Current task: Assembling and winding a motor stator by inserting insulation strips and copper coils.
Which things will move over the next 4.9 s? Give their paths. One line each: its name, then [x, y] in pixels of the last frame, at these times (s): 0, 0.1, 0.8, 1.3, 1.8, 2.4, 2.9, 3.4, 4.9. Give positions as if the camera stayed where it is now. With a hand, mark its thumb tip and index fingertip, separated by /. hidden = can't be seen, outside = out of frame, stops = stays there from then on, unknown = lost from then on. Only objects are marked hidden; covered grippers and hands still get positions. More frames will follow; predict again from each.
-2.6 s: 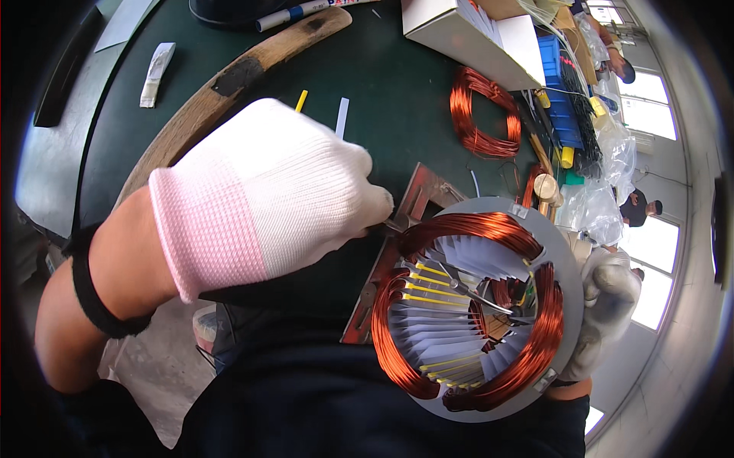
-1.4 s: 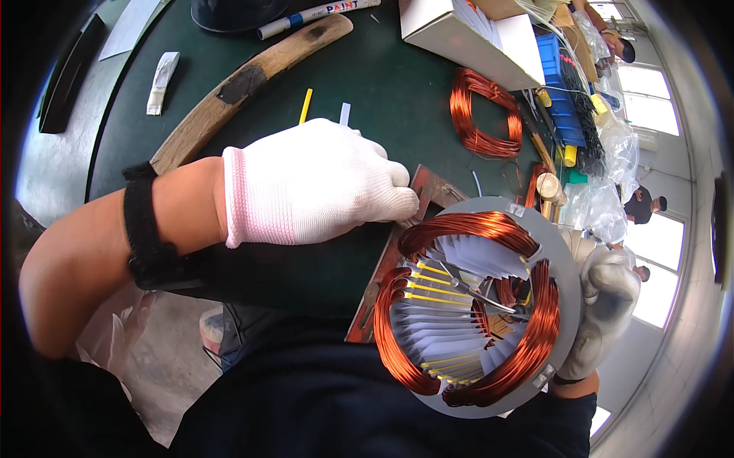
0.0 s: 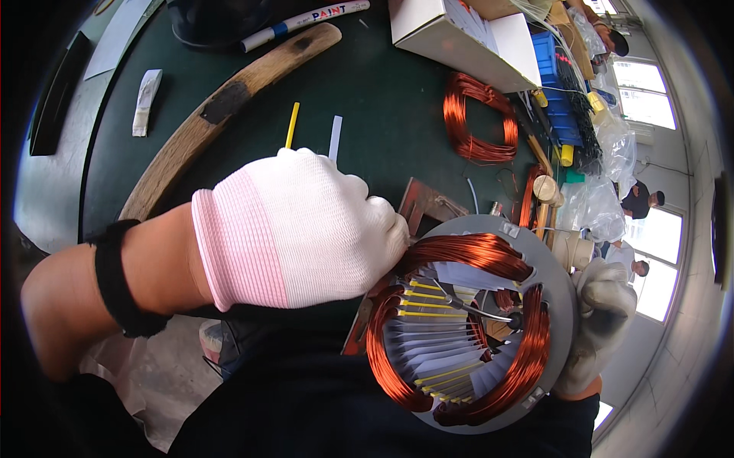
yellow-handled pliers: hidden hidden [332, 193] [289, 160] [289, 160] [285, 123] [288, 111] stops
yellow insulation strip: [291, 131] [291, 131] [291, 131] [291, 131] [291, 131] [291, 131] [236, 294] hidden [139, 228]
long metal pressing tool with black handle: [487, 314] [488, 314] [472, 296] [458, 285] [456, 286] [463, 292] [469, 277] [472, 269] hidden
left hand: [356, 244]/[371, 223] [360, 239]/[372, 221] [281, 191]/[304, 170] [230, 223]/[253, 194] [249, 213]/[265, 192] [244, 167]/[262, 146] [268, 217]/[278, 207] [260, 376]/[270, 363] [101, 245]/[105, 242]
right hand: [563, 350]/[583, 294] [563, 346]/[586, 291] [557, 320]/[576, 269] [550, 324]/[576, 270] [548, 324]/[576, 272] [561, 322]/[583, 272] [594, 328]/[614, 276] [530, 322]/[537, 298] [332, 418]/[322, 405]

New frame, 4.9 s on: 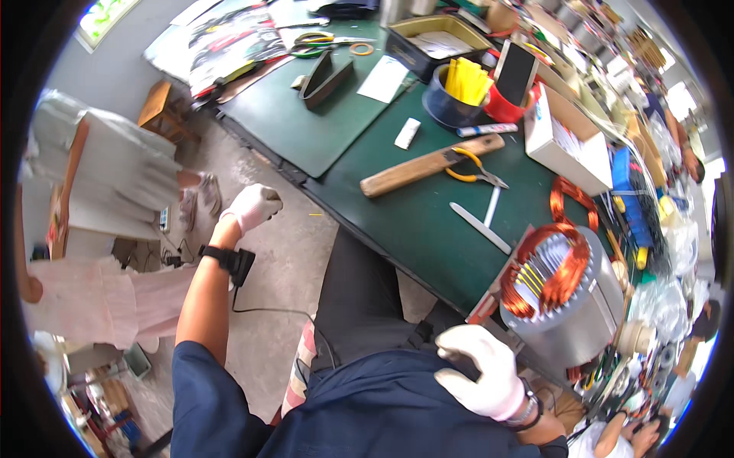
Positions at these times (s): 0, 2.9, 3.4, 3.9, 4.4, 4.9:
yellow insulation strip: [315, 214] [518, 247] [520, 245] [523, 247] [530, 254] [544, 259]
long metal pressing tool with black handle: hidden [550, 318] [555, 332] [553, 332] [552, 315] [572, 336]
left hand: [279, 204]/[278, 206] [491, 246]/[489, 244] [498, 251]/[498, 249] [498, 247]/[498, 241] [510, 249]/[494, 245] [518, 253]/[497, 249]
right hand: [434, 374]/[442, 346] [586, 360]/[588, 339] [607, 354]/[585, 343] [577, 371]/[588, 347] [572, 360]/[583, 338] [582, 351]/[582, 345]

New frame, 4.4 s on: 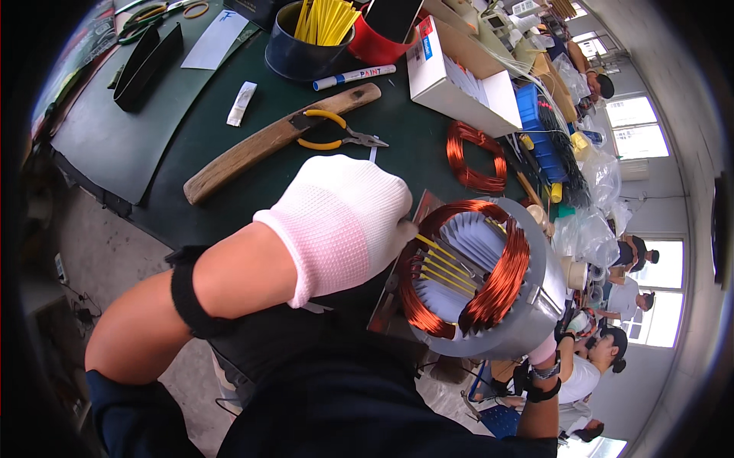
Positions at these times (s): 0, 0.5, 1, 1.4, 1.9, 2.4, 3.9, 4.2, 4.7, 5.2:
flat gray plastic stick: [337, 194] [337, 194] [380, 222] [355, 205] [387, 225] hidden [420, 232] [422, 238] [407, 242] hidden
yellow insulation strip: [434, 245] [458, 252] [445, 255] [445, 255] [445, 255] [445, 255] [445, 255] [445, 255] [445, 255] hidden
long metal pressing tool with black handle: [468, 264] [499, 286] [532, 309] [553, 317] [653, 263] [645, 268] [647, 263] [649, 257] [642, 228] [563, 256]
left hand: [403, 231]/[381, 228] [416, 233]/[385, 232] [354, 199]/[348, 193] [312, 203]/[308, 202] [339, 231]/[355, 209] [388, 250]/[406, 228] [374, 255]/[382, 237] [369, 253]/[373, 233] [359, 228]/[356, 219] [241, 185]/[254, 153]
right hand: [505, 315]/[511, 289] [514, 306]/[512, 299] [517, 317]/[517, 319] [542, 335]/[526, 342] [626, 281]/[595, 255] [607, 277]/[583, 251] [606, 275]/[584, 249] [605, 270]/[584, 247] [602, 256]/[582, 236] [545, 290]/[541, 290]

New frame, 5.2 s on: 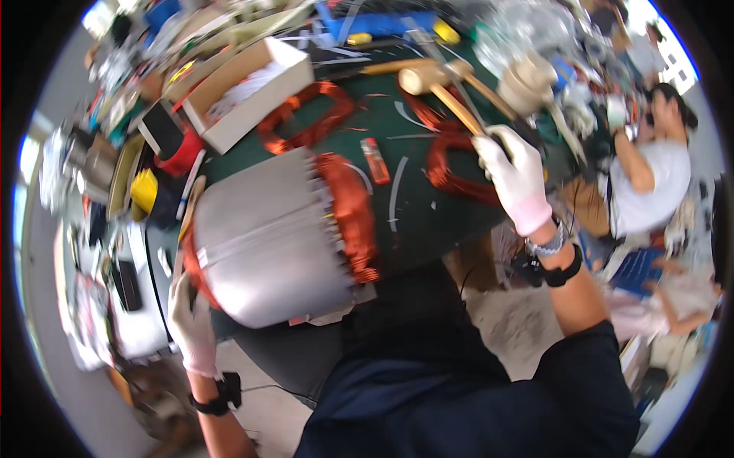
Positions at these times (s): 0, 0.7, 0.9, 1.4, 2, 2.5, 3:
long metal pressing tool with black handle: [456, 89] [477, 129] [460, 174] [402, 213] [412, 201] [350, 217] [339, 217]
left hand: [195, 294]/[188, 275] [173, 322]/[157, 297] [173, 319]/[157, 297] [152, 283]/[141, 256] [161, 293]/[135, 261] [183, 288]/[134, 252] [189, 277]/[154, 250]
right hand: [476, 141]/[481, 142] [508, 156]/[521, 154] [496, 189]/[509, 190] [443, 216]/[468, 223] [443, 203]/[467, 195] [399, 200]/[397, 199] [390, 203]/[384, 198]

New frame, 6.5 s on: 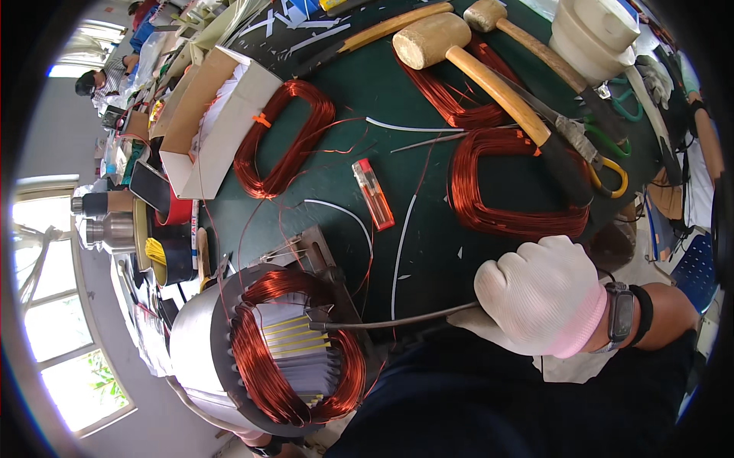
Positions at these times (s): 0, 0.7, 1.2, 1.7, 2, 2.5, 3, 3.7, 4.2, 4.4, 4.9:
yellow insulation strip: hidden hidden hidden hidden hidden hidden hidden [153, 385] [265, 454] [274, 452] [280, 441]
long metal pressing tool with black handle: [413, 319] [370, 313] [473, 273] [425, 254] [447, 238] [393, 373] [386, 366] stops
right hand: [462, 314]/[506, 296] [421, 312]/[462, 283] [485, 266]/[511, 249] [495, 263]/[491, 210] [556, 245]/[535, 207] [466, 310]/[428, 277] [488, 353]/[477, 337] [327, 445]/[292, 443] outside outside [303, 457]/[320, 454]

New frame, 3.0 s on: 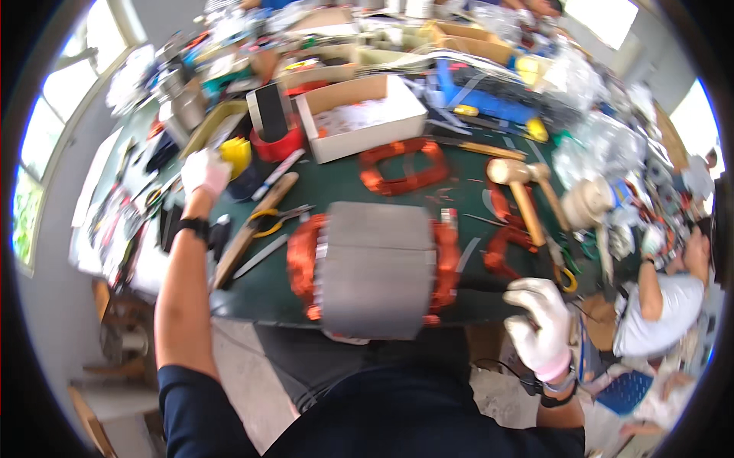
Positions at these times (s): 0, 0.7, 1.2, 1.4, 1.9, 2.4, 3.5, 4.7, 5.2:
yellow insulation strip: hidden [260, 227] [346, 357] [339, 366] [318, 370] [251, 295] [336, 266] hidden [337, 259]
left hand: [223, 164]/[216, 164] [263, 220]/[268, 219] [300, 347]/[310, 336] [302, 353]/[318, 348] [291, 354]/[300, 350] [226, 294]/[224, 300] [327, 265]/[315, 264] [332, 266]/[330, 259] [313, 257]/[309, 259]
right hand: [507, 321]/[512, 299] [451, 327]/[468, 292] [390, 365]/[397, 363] [371, 372]/[384, 375] [350, 387]/[368, 386] [484, 318]/[489, 297] [497, 273]/[493, 251] [503, 283]/[503, 243] [486, 271]/[481, 264]

